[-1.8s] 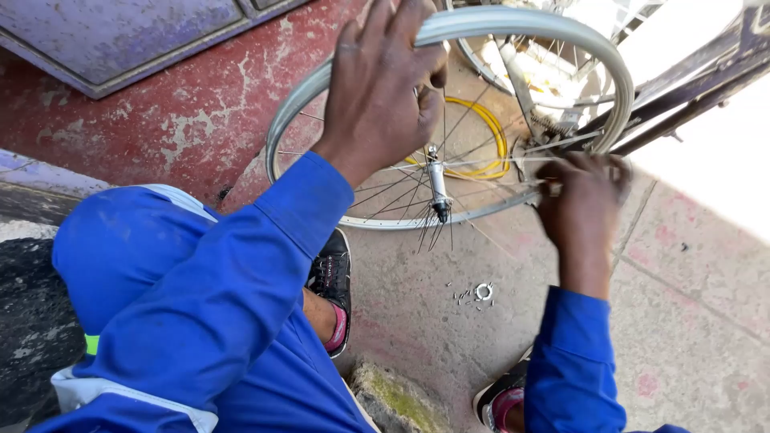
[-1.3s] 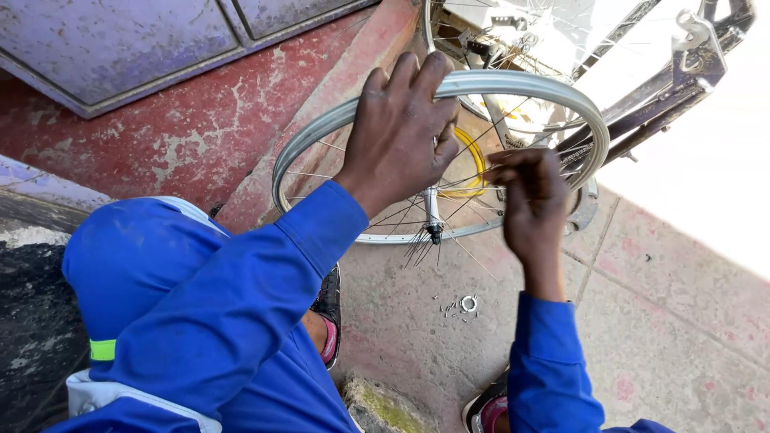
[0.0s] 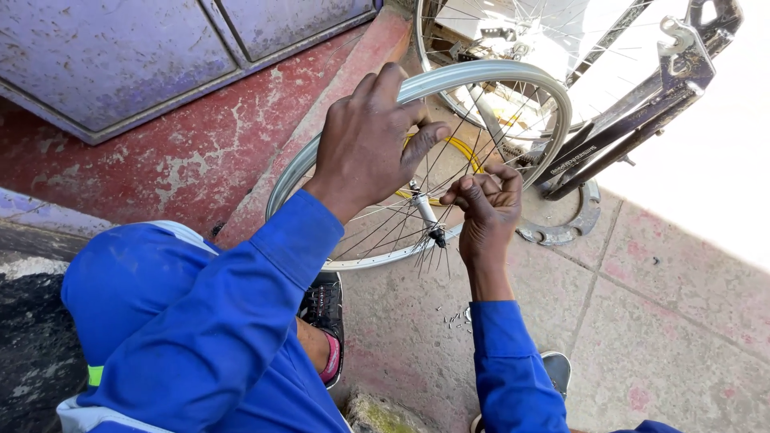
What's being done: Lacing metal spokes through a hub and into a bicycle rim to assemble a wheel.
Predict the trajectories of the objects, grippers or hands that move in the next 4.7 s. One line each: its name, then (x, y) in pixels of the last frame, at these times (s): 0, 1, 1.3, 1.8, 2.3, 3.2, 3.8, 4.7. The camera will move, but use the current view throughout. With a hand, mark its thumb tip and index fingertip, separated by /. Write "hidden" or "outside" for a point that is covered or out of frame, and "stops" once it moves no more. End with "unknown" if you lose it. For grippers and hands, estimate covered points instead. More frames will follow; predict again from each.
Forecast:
silver bicycle wheel with hub and spokes: (421, 174) (427, 183) (420, 190) (411, 192) (425, 205) (428, 202) (430, 216) (435, 231)
left hand: (450, 129)/(422, 127) (417, 128)/(397, 111) (423, 144)/(392, 128) (419, 169)/(427, 114) (435, 190)/(454, 144) (426, 193)/(468, 140) (433, 212)/(461, 158) (444, 234)/(467, 196)
right hand: (462, 178)/(488, 171) (462, 186)/(461, 202) (454, 189)/(456, 207) (433, 191)/(437, 208) (441, 211)/(447, 223) (453, 210)/(460, 224) (459, 224)/(451, 213) (467, 218)/(455, 210)

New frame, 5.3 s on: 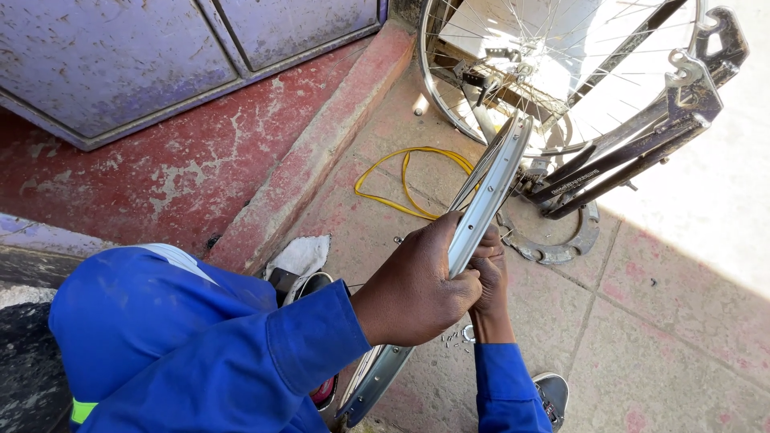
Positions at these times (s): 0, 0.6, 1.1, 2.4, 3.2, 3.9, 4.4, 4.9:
silver bicycle wheel with hub and spokes: (443, 265) (442, 263) (438, 269) (461, 236) (442, 272) (429, 352) (448, 365) (456, 359)
small metal spoke nipple: hidden hidden hidden hidden hidden hidden (547, 331) (502, 335)
left hand: (461, 279)/(474, 256) (468, 274)/(473, 255) (468, 271)/(471, 243) (470, 257)/(478, 230) (462, 292)/(479, 263) (460, 385)/(473, 353) (489, 378)/(496, 364) (473, 326)/(505, 342)
right hand: (470, 244)/(461, 239) (466, 225)/(461, 228) (470, 332)/(473, 330) (465, 278)/(463, 267) (477, 283)/(483, 293) (582, 263)/(560, 246) (560, 334)/(546, 324) (510, 340)/(500, 332)

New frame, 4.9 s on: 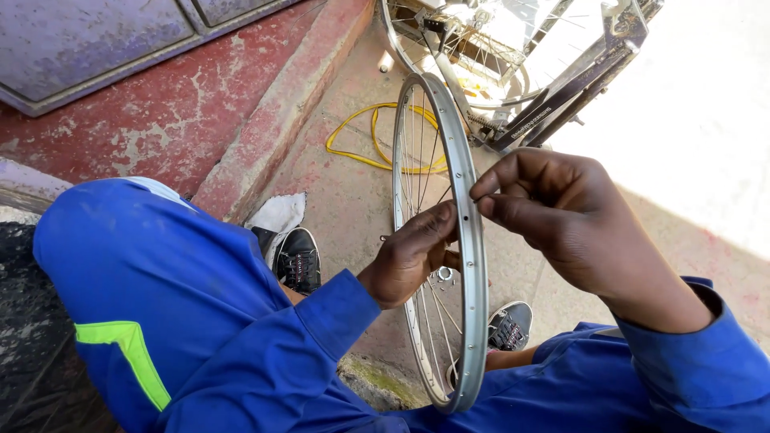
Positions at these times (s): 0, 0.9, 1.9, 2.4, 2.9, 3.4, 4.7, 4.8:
left hand: (452, 209)/(479, 222) (461, 221)/(482, 230) (460, 215)/(477, 225) (479, 231)/(484, 234) (482, 238)/(488, 246) (479, 228)/(490, 229) (471, 227)/(483, 225) (471, 228)/(485, 226)
right hand: (483, 204)/(475, 199) (483, 222)/(475, 226) (484, 218)/(477, 221) (490, 215)/(491, 217) (491, 248)/(507, 244) (486, 226)/(502, 232) (484, 235)/(495, 237) (484, 235)/(499, 240)

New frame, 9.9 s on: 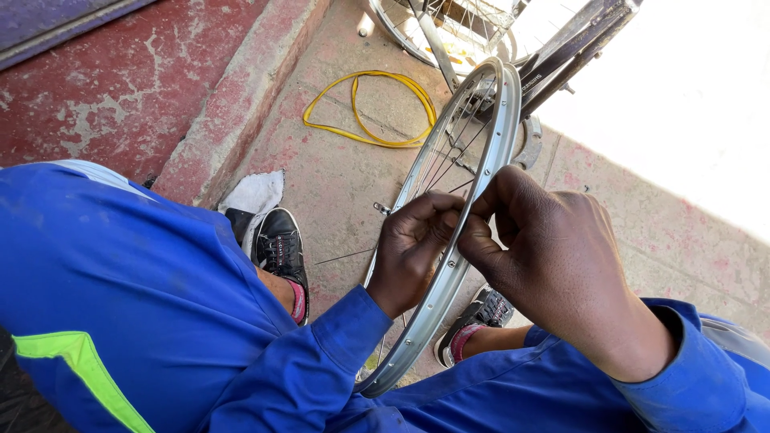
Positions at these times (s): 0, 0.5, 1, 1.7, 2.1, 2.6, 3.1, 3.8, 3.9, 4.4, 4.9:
silver bicycle wheel with hub and spokes: (438, 225) (437, 225) (437, 225) (437, 226) (435, 225) (435, 224) (422, 210) (438, 203) stops
left hand: (457, 216)/(468, 209) (463, 221)/(476, 213) (462, 221)/(476, 215) (464, 224)/(475, 217) (464, 224)/(475, 215) (460, 217)/(470, 209) (480, 210)/(490, 203) (453, 196)/(460, 195) (452, 196)/(457, 196) (447, 191)/(460, 191) (457, 201)/(466, 189)
right hand: (477, 223)/(488, 226) (477, 226)/(487, 227) (478, 226)/(486, 226) (480, 224)/(487, 224) (477, 225)/(488, 229) (479, 223)/(487, 226) (501, 225)/(516, 223) (563, 229)/(583, 217) (579, 240)/(597, 219) (566, 234)/(591, 217) (551, 225)/(576, 212)

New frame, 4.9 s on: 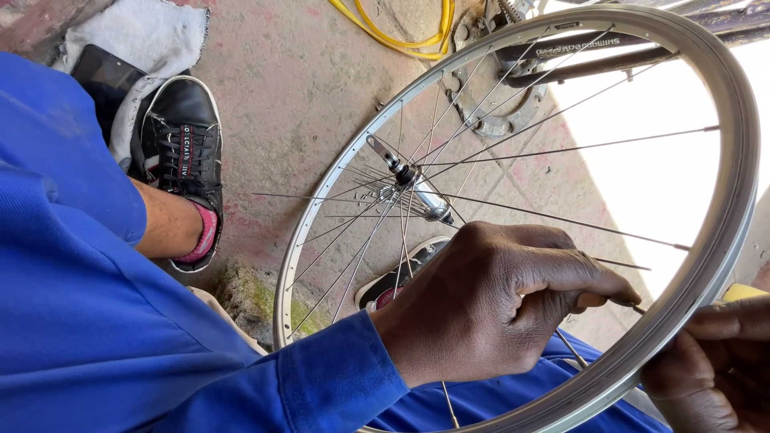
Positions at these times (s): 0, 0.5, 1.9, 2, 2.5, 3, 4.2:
silver bicycle wheel with hub and spokes: (500, 223) (500, 223) (525, 250) (541, 263) (558, 285) (535, 276) (553, 292)
left hand: (587, 282)/(634, 289) (570, 276)/(633, 294) (641, 329)/(646, 311) (643, 333)/(641, 305) (654, 349)/(625, 297) (615, 346)/(610, 307) (674, 354)/(653, 331)
right hand: (651, 324)/(684, 316) (651, 322)/(688, 319) (661, 387)/(646, 319) (693, 398)/(662, 354) (586, 297)/(592, 310) (519, 269)/(543, 275) (526, 273)/(529, 283)

